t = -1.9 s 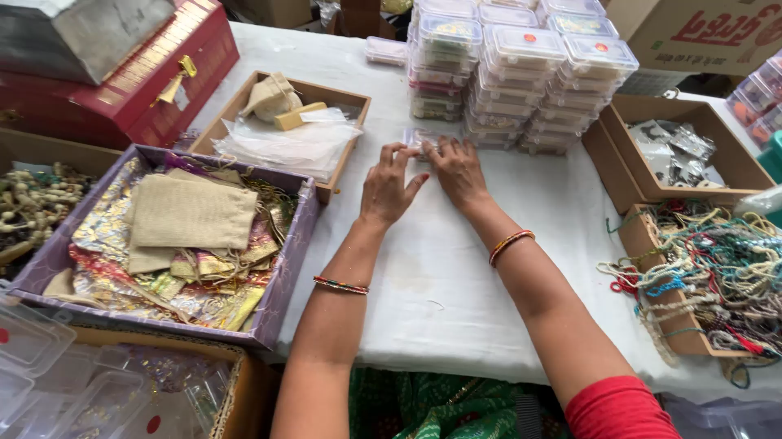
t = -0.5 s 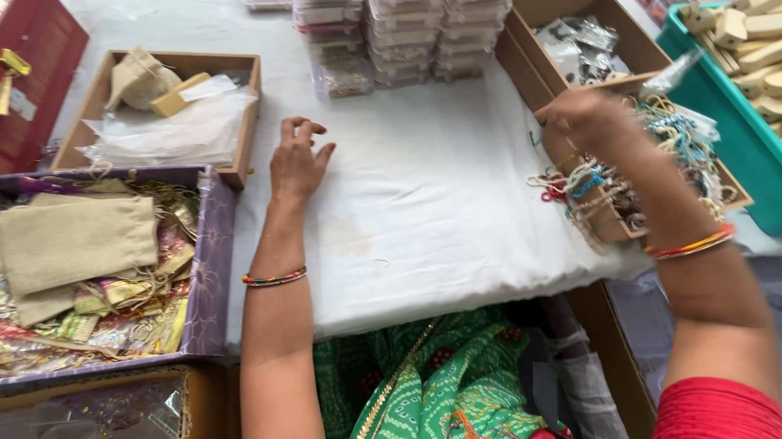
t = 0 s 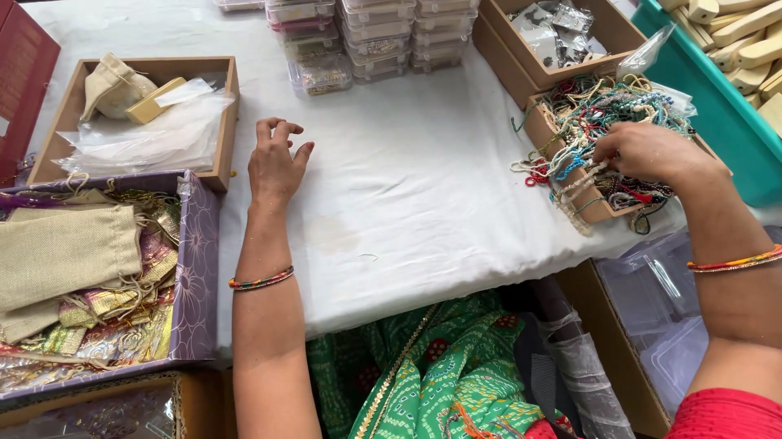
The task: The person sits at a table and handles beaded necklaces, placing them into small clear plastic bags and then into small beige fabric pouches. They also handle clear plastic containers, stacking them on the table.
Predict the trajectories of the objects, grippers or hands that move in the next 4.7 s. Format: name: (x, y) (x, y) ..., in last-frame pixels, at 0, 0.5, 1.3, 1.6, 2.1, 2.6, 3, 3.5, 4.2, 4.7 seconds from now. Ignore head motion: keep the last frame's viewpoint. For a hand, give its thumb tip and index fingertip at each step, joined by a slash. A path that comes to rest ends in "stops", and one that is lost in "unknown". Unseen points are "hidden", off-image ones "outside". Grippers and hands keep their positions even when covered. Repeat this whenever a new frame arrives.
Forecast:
cream beaded necklace: (577, 195) (615, 29) (344, 148) (343, 149) (350, 146) (349, 145) (348, 146) (354, 149) stops
left hand: (311, 146)/(298, 133) (312, 149)/(300, 135) (300, 138)/(297, 130) (338, 153)/(341, 144) (346, 149)/(343, 145) (341, 143)/(345, 152) (343, 141)/(338, 143) (351, 142)/(347, 139) (346, 136)/(345, 139) (351, 135)/(344, 137)
right hand: (616, 165)/(597, 162) outside (392, 118)/(390, 111) (359, 149)/(356, 146) (352, 147)/(352, 142) (351, 142)/(351, 140) (349, 151)/(351, 150) (353, 140)/(354, 148) (351, 143)/(350, 139) (355, 138)/(356, 137)

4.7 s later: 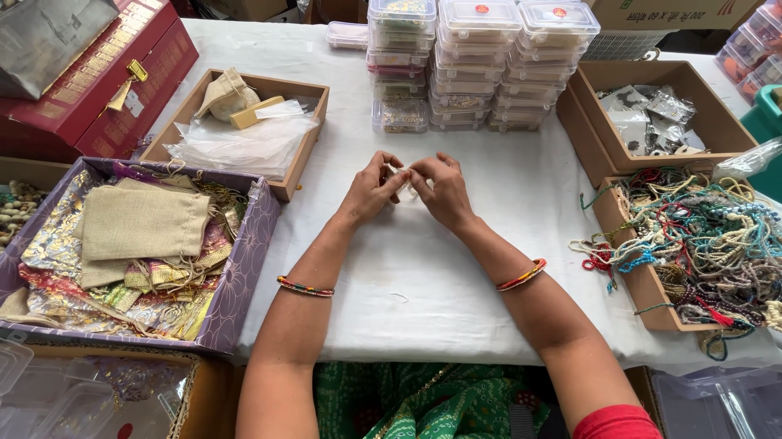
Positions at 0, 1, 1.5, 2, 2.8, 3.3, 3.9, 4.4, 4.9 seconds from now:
cream beaded necklace: (406, 183) (415, 186) (399, 190) (423, 166) (450, 167) (464, 165) (458, 165) (454, 167) (465, 168)
left hand: (406, 170)/(399, 170) (401, 167)/(391, 177) (350, 135)/(343, 140) (350, 163)/(352, 157) (358, 172)/(364, 166) (407, 189)/(389, 148) (405, 190)/(378, 150) (396, 184)/(375, 154) (399, 173)/(399, 172)
right hand: (409, 174)/(410, 173) (405, 179)/(409, 173) (427, 188)/(422, 178) (492, 165)/(495, 144) (548, 161)/(545, 152) (419, 183)/(430, 149) (511, 153)/(519, 139) (505, 158)/(538, 142) (402, 200)/(405, 161)

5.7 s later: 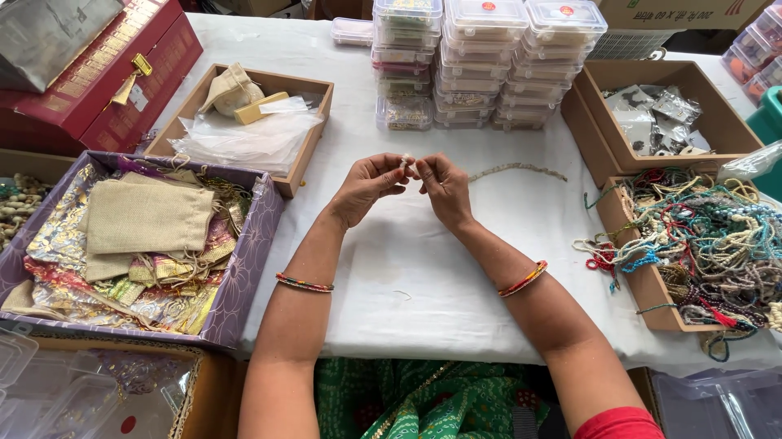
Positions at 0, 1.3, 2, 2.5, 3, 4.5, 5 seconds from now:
cream beaded necklace: (474, 176) (464, 188) (437, 185) (402, 182) (407, 177) (406, 183) (400, 187)
left hand: (402, 169)/(410, 163) (397, 157)/(403, 146) (395, 173)/(405, 183) (397, 170)/(404, 183) (403, 157)/(415, 174) (401, 170)/(411, 181) (404, 165)/(405, 187)
right hand: (416, 166)/(416, 168) (399, 186)/(402, 178) (406, 177)/(415, 173) (410, 174)/(419, 175) (416, 165)/(421, 169) (408, 178)/(411, 172) (407, 177)/(411, 172)

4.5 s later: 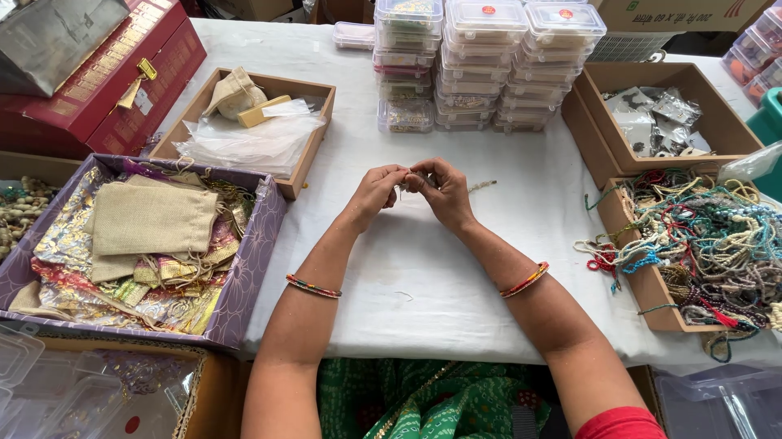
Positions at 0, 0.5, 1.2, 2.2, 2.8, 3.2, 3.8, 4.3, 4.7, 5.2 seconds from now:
left hand: (402, 170)/(412, 181) (405, 166)/(406, 188) (413, 171)/(417, 197) (402, 172)/(396, 176) (413, 185)/(412, 186) (392, 168)/(395, 171) (405, 174)/(402, 168) (404, 178)/(406, 169) (404, 173)/(398, 168) (409, 176)/(407, 178)
right hand: (409, 178)/(412, 173) (408, 177)/(412, 172) (416, 169)/(425, 172) (404, 182)/(406, 172) (421, 165)/(412, 165) (411, 176)/(410, 173) (417, 167)/(407, 170) (417, 168)/(417, 175) (419, 169)/(418, 164) (412, 177)/(418, 172)

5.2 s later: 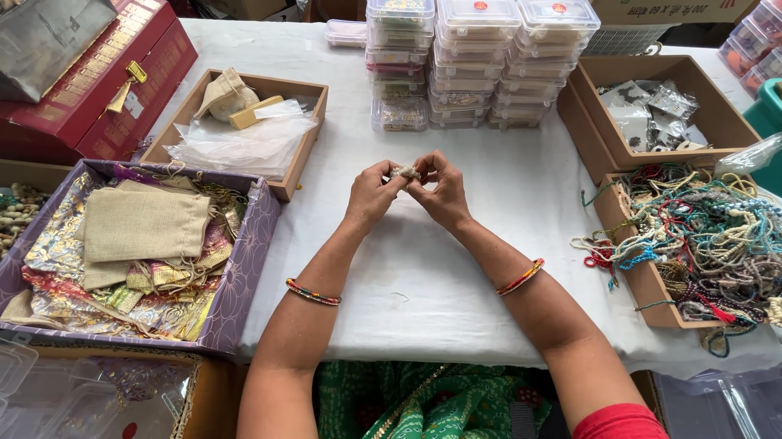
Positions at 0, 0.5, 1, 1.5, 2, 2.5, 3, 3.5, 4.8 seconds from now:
cream beaded necklace: (407, 174) (401, 170) (403, 168) (411, 179) (408, 182) (410, 182) (407, 181) (405, 178) (403, 191)
left hand: (406, 176)/(404, 178) (394, 171)/(399, 178) (392, 167)/(397, 178) (404, 173)/(408, 183) (402, 173)/(399, 187) (409, 182)/(405, 188) (405, 175)/(399, 183) (407, 176)/(395, 181) (400, 175)/(395, 181)
right hand: (409, 177)/(415, 171) (408, 178)/(405, 177) (412, 177)/(399, 176) (419, 163)/(421, 162) (417, 177)/(413, 168) (419, 166)/(414, 168) (408, 181)/(409, 170) (407, 180)/(417, 165) (406, 178)/(410, 174)

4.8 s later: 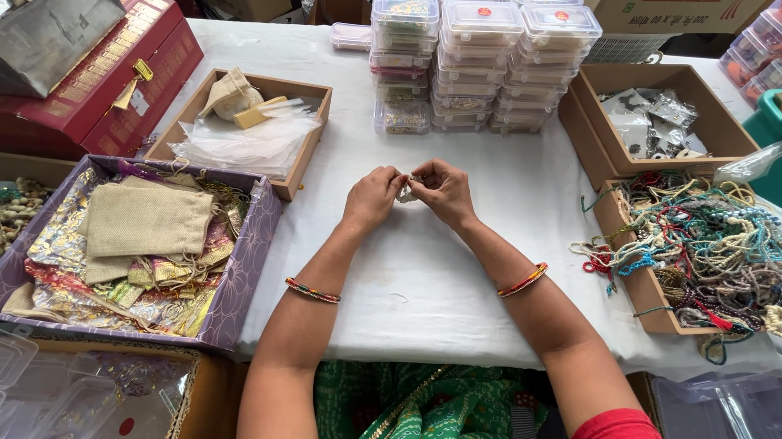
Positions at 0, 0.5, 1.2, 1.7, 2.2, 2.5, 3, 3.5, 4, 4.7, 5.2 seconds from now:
cream beaded necklace: (407, 191) (405, 196) (407, 187) (399, 198) (401, 198) (400, 200) (409, 196) (422, 181) (419, 186) (412, 183) (406, 189)
small clear plastic bag: (282, 110) (282, 110) (282, 110) (282, 110) (292, 91) (344, 90) (397, 178) (406, 183) (404, 180) (407, 183) (405, 190)
left hand: (404, 176)/(399, 182) (409, 181)/(401, 184) (402, 174)/(394, 170) (269, 94)/(264, 87) (268, 95)/(267, 98) (355, 115)/(328, 84) (386, 180)/(402, 162) (408, 172)/(400, 172) (398, 180)/(393, 170) (404, 171)/(403, 174) (403, 170)/(404, 167)
right hand: (410, 179)/(413, 175) (410, 186)/(416, 185) (411, 182)/(406, 173) (404, 191)/(401, 185) (403, 191)/(401, 186) (403, 193)/(400, 189) (410, 188)/(406, 183) (428, 171)/(426, 165) (422, 180)/(419, 174) (417, 180)/(416, 174) (411, 190)/(409, 182)

